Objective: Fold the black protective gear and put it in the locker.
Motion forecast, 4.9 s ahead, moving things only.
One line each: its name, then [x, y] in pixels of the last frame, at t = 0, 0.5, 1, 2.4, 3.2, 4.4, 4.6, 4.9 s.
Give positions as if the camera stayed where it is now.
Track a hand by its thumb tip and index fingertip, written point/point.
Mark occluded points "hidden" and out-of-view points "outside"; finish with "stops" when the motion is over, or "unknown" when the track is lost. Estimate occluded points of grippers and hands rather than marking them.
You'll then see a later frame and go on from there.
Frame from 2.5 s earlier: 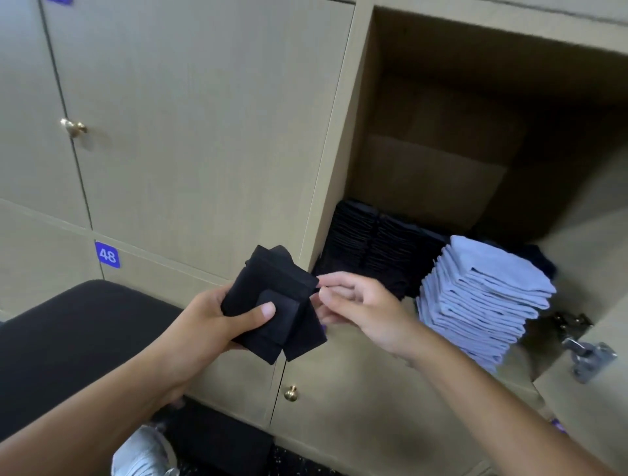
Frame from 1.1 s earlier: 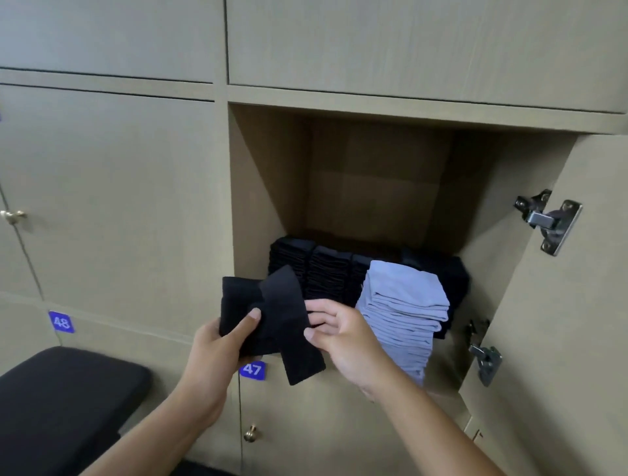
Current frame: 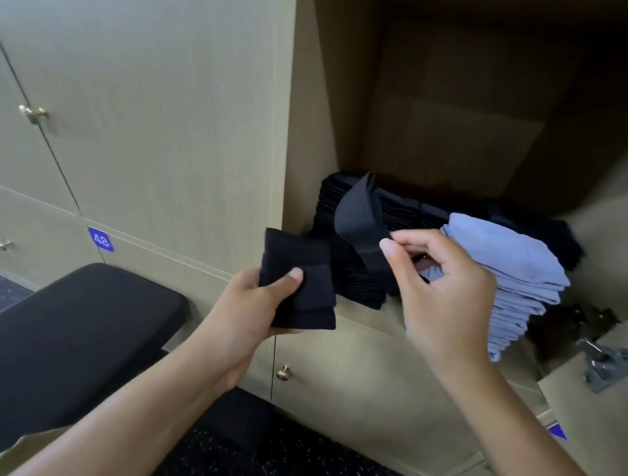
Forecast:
narrow black elastic strap: [366, 232] [331, 269] [329, 274] [310, 290] [331, 294] [336, 260] [339, 253] [340, 253]
wide black wrist brace: [299, 280] [300, 288] [298, 296] [271, 279] [266, 306] [288, 321] [288, 312] [287, 292]
left hand: [299, 270]/[309, 274] [309, 266]/[327, 267] [288, 251]/[324, 260] [287, 289]/[287, 271] [270, 276]/[276, 293] [289, 286]/[291, 310] [284, 280]/[291, 300] [277, 265]/[293, 276]
right hand: [390, 242]/[387, 243] [336, 292]/[335, 280] [329, 306]/[337, 271] [325, 312]/[336, 286] [333, 324]/[341, 296] [328, 278]/[334, 255] [324, 250]/[331, 242] [314, 281]/[329, 252]

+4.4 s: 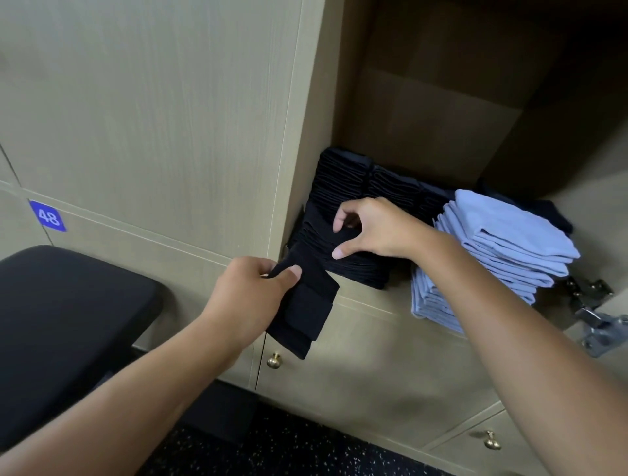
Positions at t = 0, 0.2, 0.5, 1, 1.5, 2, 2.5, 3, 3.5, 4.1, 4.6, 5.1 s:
narrow black elastic strap: [336, 238] [342, 231] stops
wide black wrist brace: [299, 302] [299, 293] [301, 270] [320, 238] [406, 151] [404, 155] [393, 170] stops
left hand: [298, 264]/[300, 290] [293, 257]/[300, 280] [288, 240]/[305, 252] [283, 231]/[286, 244] [306, 252]/[300, 266] [306, 258]/[300, 269] [306, 261]/[302, 273] [285, 258]/[275, 273] [249, 268]/[240, 283] [68, 307]/[57, 319] outside outside
right hand: [332, 256]/[337, 233] [332, 226]/[338, 217] [332, 256]/[347, 224] [347, 236]/[367, 227] [430, 150]/[421, 135] [421, 157]/[415, 147] [404, 179]/[405, 171] [381, 187]/[382, 178] [320, 300]/[316, 286] [226, 328]/[234, 318] [70, 374]/[77, 370] [50, 390]/[49, 388]

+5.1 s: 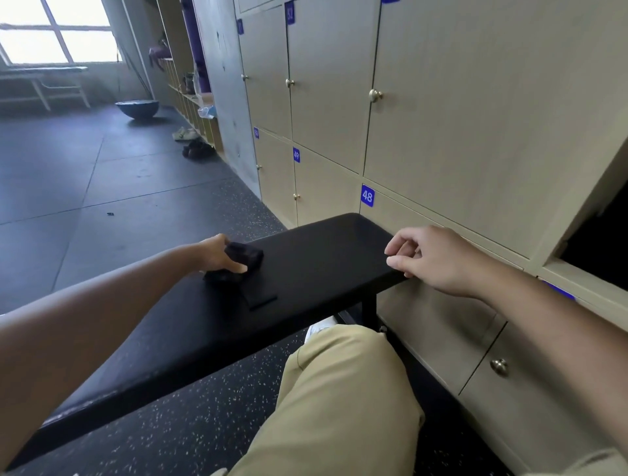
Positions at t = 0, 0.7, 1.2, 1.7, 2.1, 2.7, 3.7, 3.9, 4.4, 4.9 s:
narrow black elastic strap: [255, 290] [268, 280] [380, 245] [528, 252] [625, 256] [595, 279] [589, 275] [609, 268] [578, 272] [568, 310]
wide black wrist brace: [235, 261] [257, 242] [359, 193] [469, 208] [495, 238] [582, 290] [557, 281] [566, 266] [550, 250] [550, 286]
left hand: [246, 269]/[229, 244] [260, 245]/[256, 244] [354, 196]/[360, 196] [456, 203]/[464, 211] [479, 227]/[468, 202] [587, 266]/[587, 281] [568, 254]/[576, 271] [576, 247]/[581, 270] [566, 266]/[566, 268] [594, 282]/[575, 300]
right hand: [389, 260]/[388, 259] [396, 261]/[396, 260] [419, 244]/[421, 236] [523, 236]/[511, 243] outside/[614, 252] [593, 300]/[586, 275] [617, 291]/outside outside [597, 291]/[603, 257] [592, 336]/[591, 300]

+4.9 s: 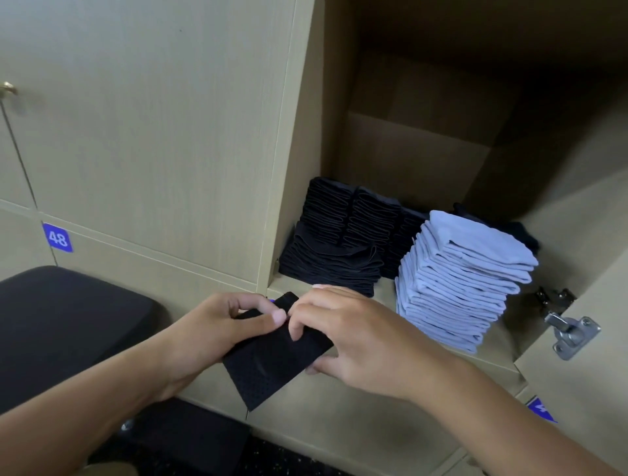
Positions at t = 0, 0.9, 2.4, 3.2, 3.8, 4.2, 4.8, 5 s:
narrow black elastic strap: [280, 355] [328, 230] [342, 248] stops
wide black wrist brace: [260, 339] [273, 336] [291, 259] [388, 169] [351, 194] [394, 165] [421, 187] [426, 197]
left hand: [292, 316]/[287, 331] [274, 299]/[282, 322] [284, 243]/[293, 247] [362, 149]/[373, 163] [347, 175]/[346, 170] [389, 148]/[385, 145] [417, 179]/[408, 170] [419, 191]/[412, 180]
right hand: [302, 367]/[294, 335] [333, 249]/[339, 228] [350, 323]/[356, 322] [363, 301]/[363, 294] [367, 303]/[363, 289] [367, 303]/[364, 287] [358, 304]/[355, 286] [358, 301]/[355, 284]

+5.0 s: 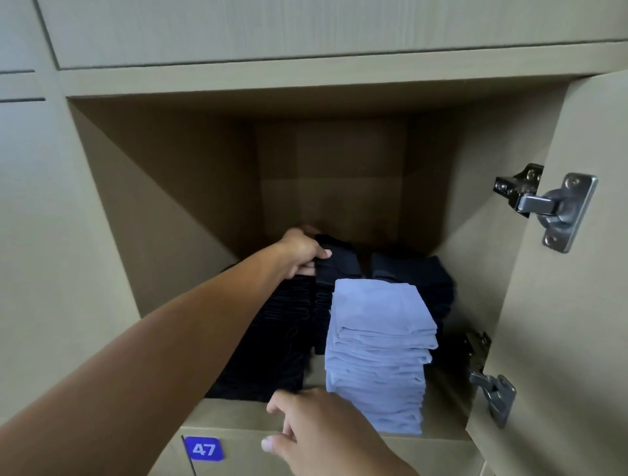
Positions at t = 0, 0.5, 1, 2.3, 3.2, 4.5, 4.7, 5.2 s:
left hand: [327, 256]/[320, 244] [336, 271]/[321, 252] [288, 273]/[285, 275] [208, 374]/[226, 345] [203, 385]/[223, 357] [220, 454]/[251, 350] [223, 454]/[253, 349] [228, 452]/[257, 349]
right hand: [261, 429]/[264, 400] [264, 436]/[268, 401] [266, 409]/[265, 379] [302, 354]/[282, 333] [253, 396]/[279, 344] [251, 444]/[266, 352] [251, 450]/[269, 355] [234, 455]/[292, 358]

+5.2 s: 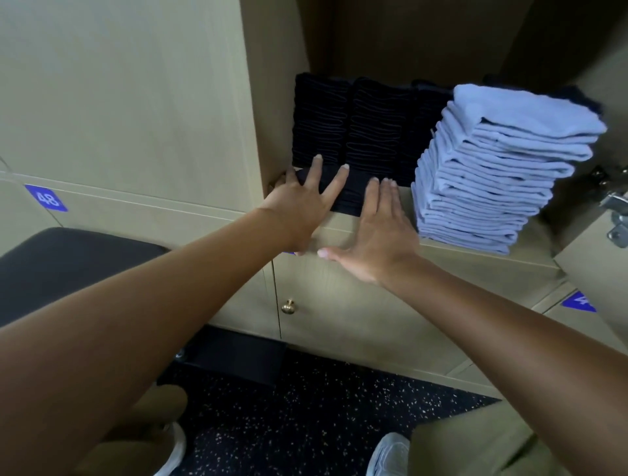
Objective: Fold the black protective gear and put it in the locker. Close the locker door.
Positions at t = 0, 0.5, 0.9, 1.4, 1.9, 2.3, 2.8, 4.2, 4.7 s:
wooden locker door number 34: [599, 275] [599, 275] [599, 275] [599, 275] [599, 275] [599, 275] [599, 275] [562, 61] [504, 26]
left hand: [305, 249]/[343, 160] [311, 253]/[340, 158] [307, 232]/[334, 137] [291, 203]/[288, 191] [261, 276]/[247, 267] [316, 426]/[293, 416] outside outside [115, 422]/[99, 409]
right hand: [316, 247]/[378, 174] [326, 244]/[385, 173] [322, 234]/[374, 162] [342, 218]/[380, 179] [364, 284]/[388, 257] outside unknown

